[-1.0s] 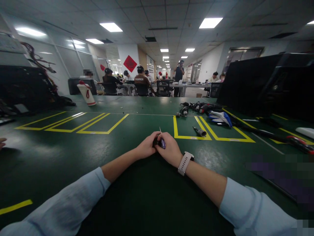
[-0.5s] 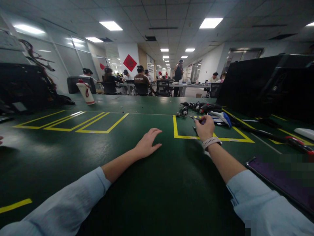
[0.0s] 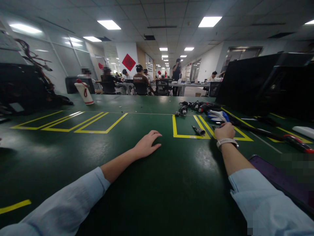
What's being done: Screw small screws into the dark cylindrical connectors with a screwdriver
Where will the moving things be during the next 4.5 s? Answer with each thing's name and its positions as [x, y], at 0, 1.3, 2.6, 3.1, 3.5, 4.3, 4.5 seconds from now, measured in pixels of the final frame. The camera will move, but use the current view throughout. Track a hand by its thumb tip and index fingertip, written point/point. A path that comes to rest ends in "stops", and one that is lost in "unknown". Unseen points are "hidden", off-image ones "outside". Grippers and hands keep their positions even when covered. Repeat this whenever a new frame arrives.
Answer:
purple-handled screwdriver: hidden [169, 164] [177, 157] [187, 157] [193, 155] [188, 156] [189, 158]
dark cylindrical connector: [199, 131] hidden [162, 147] [156, 149] [158, 147] [156, 149] [155, 146]
left hand: [160, 145]/[163, 137] [161, 177]/[168, 165] [164, 170]/[173, 164] [155, 152]/[159, 142] [156, 157]/[166, 150] [156, 154]/[159, 142] [156, 151]/[156, 141]
right hand: [218, 130]/[221, 126] [163, 168]/[161, 163] [171, 165]/[168, 153] [182, 144]/[181, 160] [178, 146]/[180, 163] [174, 148]/[180, 167] [176, 147]/[180, 167]

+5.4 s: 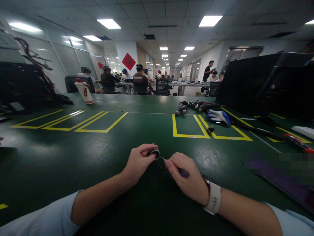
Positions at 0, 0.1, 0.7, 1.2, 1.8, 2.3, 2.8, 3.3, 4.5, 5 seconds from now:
purple-handled screwdriver: [180, 170] [180, 172] [179, 173] [192, 160] [187, 154] [188, 154] [186, 155] [183, 166] [178, 184] [178, 186]
right hand: [167, 163]/[168, 175] [167, 164]/[168, 175] [165, 164]/[169, 176] [178, 149]/[181, 168] [173, 147]/[177, 165] [173, 148]/[178, 165] [170, 151]/[178, 169] [169, 158]/[171, 170] [163, 174]/[168, 181] [163, 175]/[167, 181]

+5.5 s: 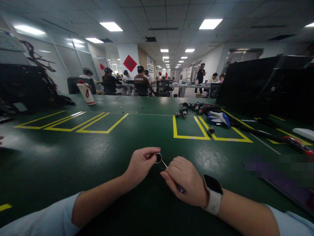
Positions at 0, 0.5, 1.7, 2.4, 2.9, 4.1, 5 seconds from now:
purple-handled screwdriver: [178, 185] [182, 184] [181, 162] [178, 177] [176, 185] [179, 135] [180, 145]
dark cylindrical connector: [158, 157] [158, 158] [157, 153] [158, 154] [156, 155] [154, 126] [157, 141]
left hand: [158, 156]/[162, 151] [158, 157]/[162, 151] [156, 155]/[158, 144] [159, 157]/[160, 147] [158, 157]/[160, 150] [158, 129]/[155, 125] [163, 144]/[160, 143]
right hand: [164, 175]/[168, 182] [168, 174]/[172, 183] [177, 150]/[179, 169] [165, 169]/[168, 179] [162, 176]/[166, 183] [178, 128]/[178, 133] [170, 139]/[168, 147]

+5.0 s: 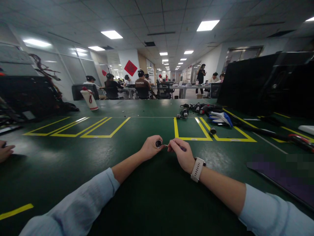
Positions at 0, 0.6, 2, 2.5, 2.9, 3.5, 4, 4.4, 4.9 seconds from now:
purple-handled screwdriver: [180, 147] [172, 146] [172, 145] [171, 145] [170, 146] [171, 146] [171, 146] [176, 149] [171, 146]

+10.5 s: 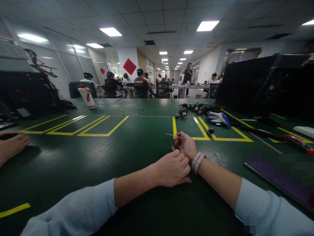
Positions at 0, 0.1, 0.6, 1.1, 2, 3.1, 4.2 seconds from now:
purple-handled screwdriver: [179, 138] [179, 136] [184, 146] [199, 161] [199, 161] [193, 188] [198, 166]
dark cylindrical connector: [174, 149] [173, 148] [160, 156] [158, 162] [162, 166] [163, 168] [162, 169]
left hand: [192, 183]/[185, 170] [191, 181]/[185, 169] [161, 162]/[165, 154] [158, 167]/[164, 157] [166, 171]/[167, 156] [167, 169]/[167, 161] [164, 169]/[166, 161]
right hand: [181, 132]/[178, 134] [180, 131]/[177, 134] [181, 136]/[182, 144] [185, 152]/[187, 167] [185, 152]/[188, 167] [174, 177]/[172, 185] [183, 157]/[187, 174]

